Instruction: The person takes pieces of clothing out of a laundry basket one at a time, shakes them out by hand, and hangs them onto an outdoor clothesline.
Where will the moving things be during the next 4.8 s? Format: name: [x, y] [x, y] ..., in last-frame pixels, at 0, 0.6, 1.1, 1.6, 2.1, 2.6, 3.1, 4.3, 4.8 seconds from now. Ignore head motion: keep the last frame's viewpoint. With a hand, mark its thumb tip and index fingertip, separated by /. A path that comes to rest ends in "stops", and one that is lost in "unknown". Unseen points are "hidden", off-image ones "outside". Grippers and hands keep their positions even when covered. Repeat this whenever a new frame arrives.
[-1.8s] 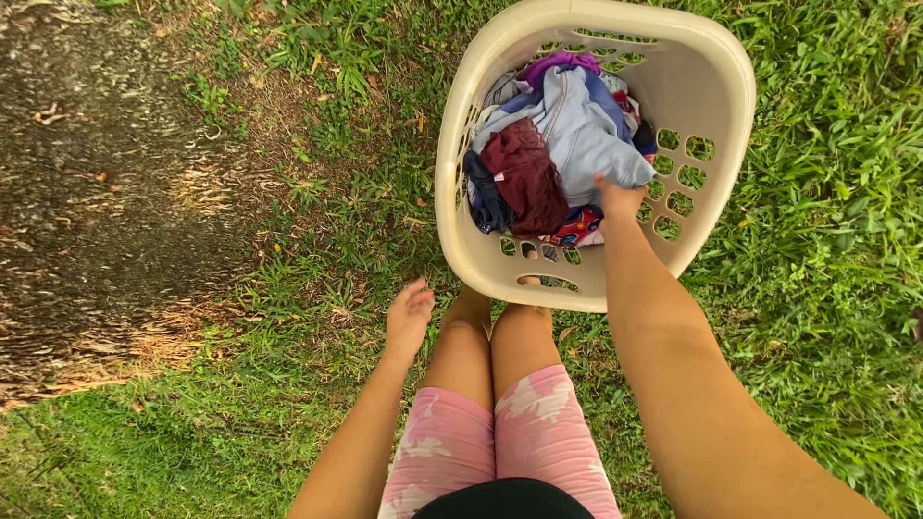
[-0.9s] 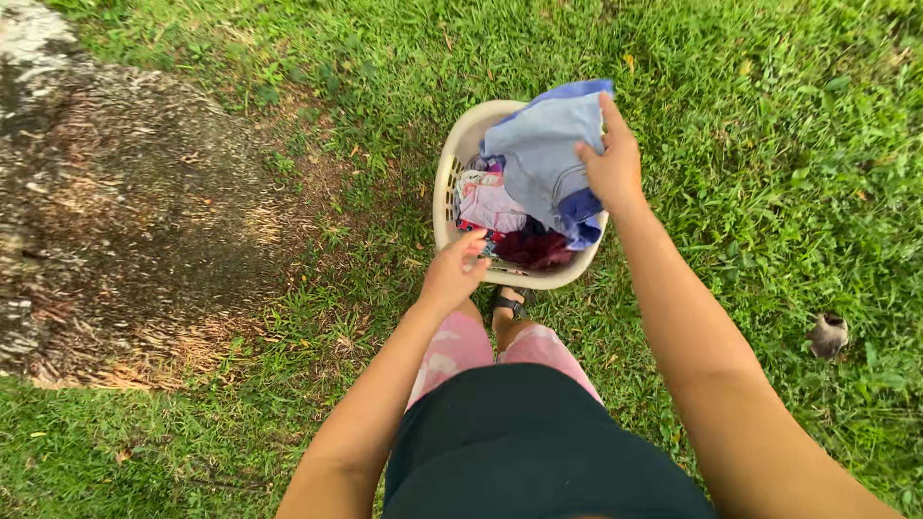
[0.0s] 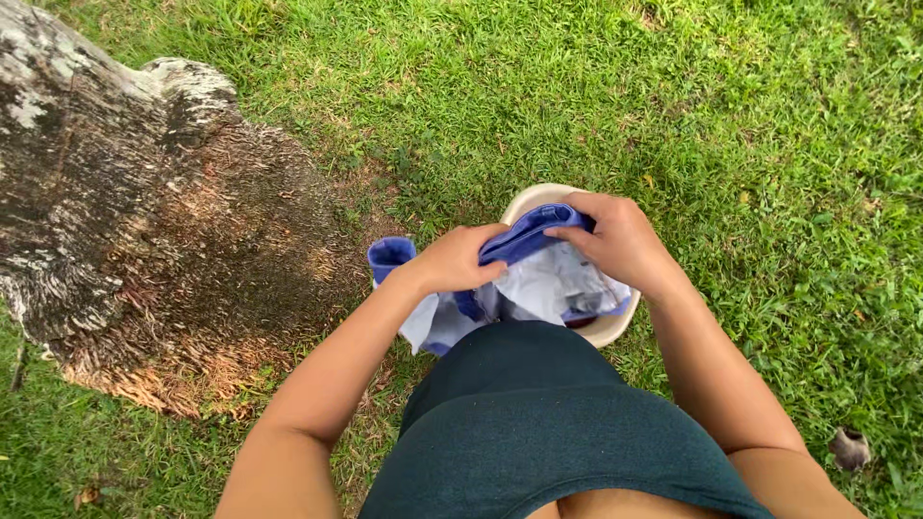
blue denim shorts, inside out: [519, 277] [526, 165] [523, 201] [566, 151] [520, 123] outside outside outside outside
left hand: [501, 271]/[510, 232] [408, 176]/[398, 142] [496, 202]/[510, 139] [562, 137]/[567, 98] [457, 51]/[437, 12] outside unknown
right hand: [553, 238]/[551, 218] [655, 115]/[654, 113] [578, 144]/[585, 131] [689, 130]/[695, 132] [546, 59]/[550, 55] outside unknown

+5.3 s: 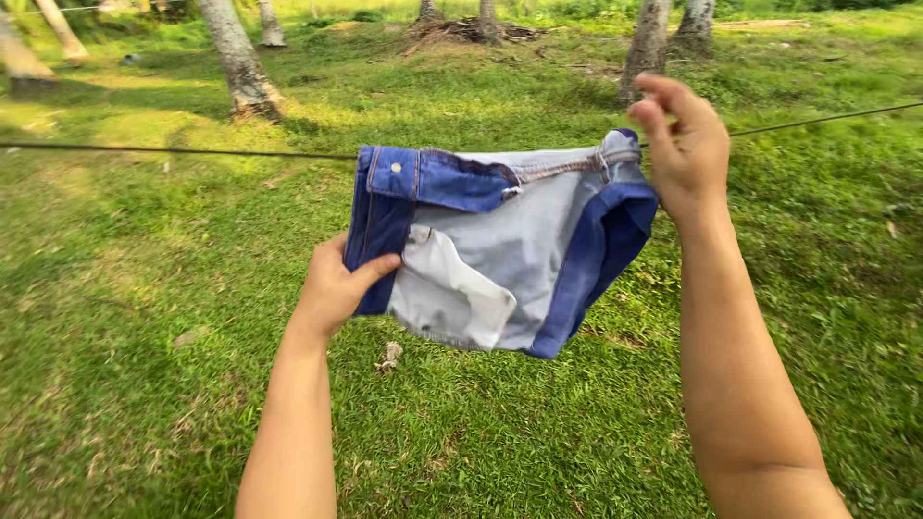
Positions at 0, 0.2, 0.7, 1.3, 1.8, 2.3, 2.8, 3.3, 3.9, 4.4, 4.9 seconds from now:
blue denim shorts, inside out: [493, 242] [420, 171] [39, 137] [314, 188] stops
pale pink pants with red patterned trim: outside outside outside outside outside outside outside outside outside outside [542, 493]
left hand: [398, 263]/[393, 240] [322, 194]/[314, 181] outside [367, 489]/[383, 506] outside outside outside outside outside [493, 480]/[511, 480] [486, 475]/[477, 462]
right hand: [643, 104]/[643, 82] [738, 148]/[742, 129] [526, 331]/[517, 325] [540, 468]/[532, 463] outside outside outside outside outside outside/[650, 515] [611, 457]/[605, 444]

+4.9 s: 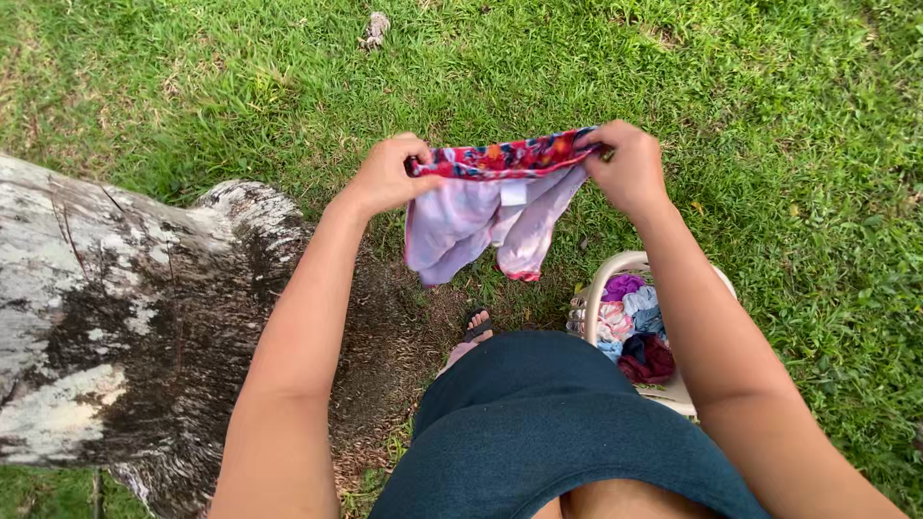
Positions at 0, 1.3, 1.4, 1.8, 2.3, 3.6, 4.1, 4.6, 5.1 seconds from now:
pale pink pants with red patterned trim: [490, 202] outside outside outside outside outside stops
bright purple pants: [622, 288] [622, 288] [622, 288] [622, 288] [622, 288] [622, 288] [622, 288] [622, 288] [671, 234]
left hand: [435, 185]/[423, 172] outside outside outside unknown
right hand: [589, 158]/[585, 144] outside outside outside unknown

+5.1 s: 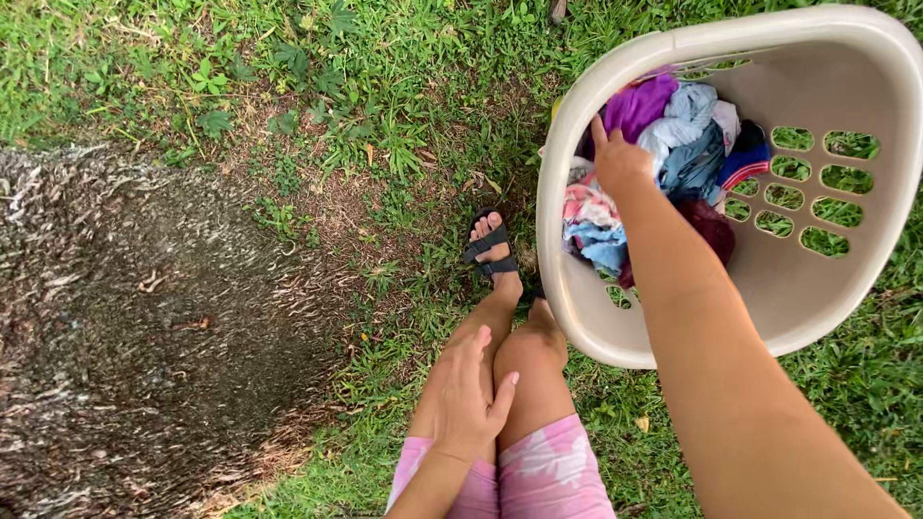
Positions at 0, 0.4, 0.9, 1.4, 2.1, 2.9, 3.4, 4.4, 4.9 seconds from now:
left hand: [511, 373]/[480, 329] [511, 379]/[491, 336] [678, 456]/[703, 366] unknown
right hand: [604, 163]/[603, 125] [628, 254]/[643, 212] [665, 496]/[758, 397] unknown

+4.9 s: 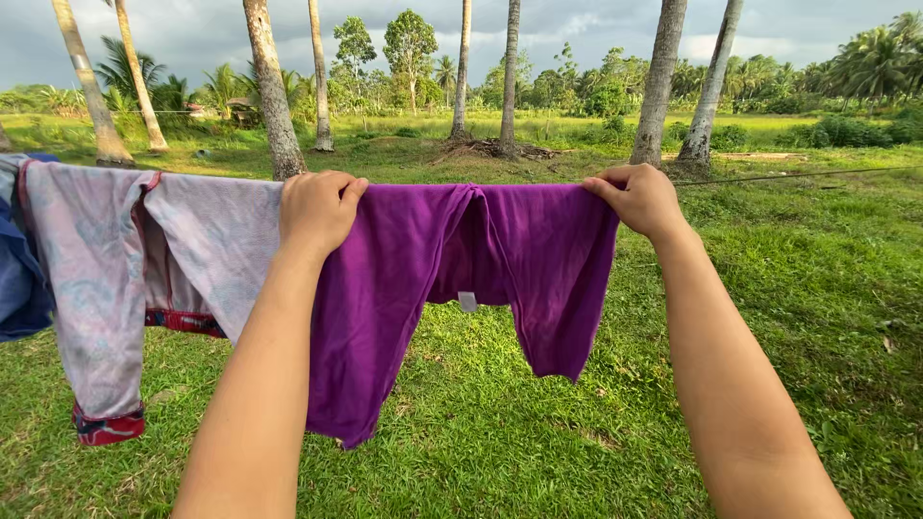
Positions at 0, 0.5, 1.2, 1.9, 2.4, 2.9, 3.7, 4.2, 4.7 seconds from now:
bright purple pants: [461, 274] [469, 217] [281, 417] stops
left hand: [358, 178]/[351, 183] [397, 298]/[354, 252] outside outside outside outside outside outside outside
right hand: [589, 185]/[598, 185] [545, 301]/[575, 252] outside outside outside outside outside outside outside

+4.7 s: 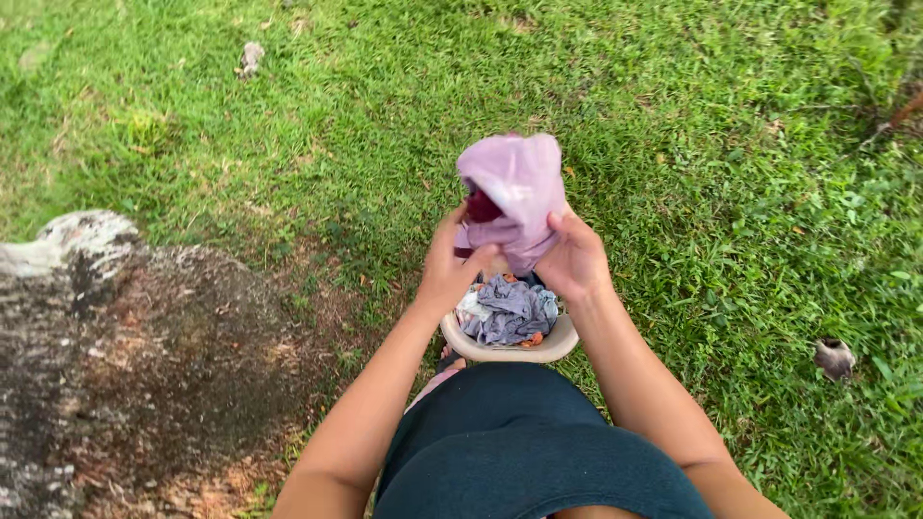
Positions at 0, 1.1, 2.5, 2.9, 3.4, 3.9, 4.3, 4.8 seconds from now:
mauve pants with maroon waistband: [512, 199] [480, 179] [555, 128] [614, 140] [722, 41] outside hidden outside
left hand: [491, 250]/[463, 208] [431, 141]/[427, 104] [460, 64]/[475, 18] [529, 100]/[547, 117] [602, 97]/[582, 38] outside unknown
right hand: [557, 213]/[535, 179] [537, 174]/[557, 124] [746, 114]/[743, 109] [731, 129]/[755, 134] [754, 73]/[822, 11] outside unknown

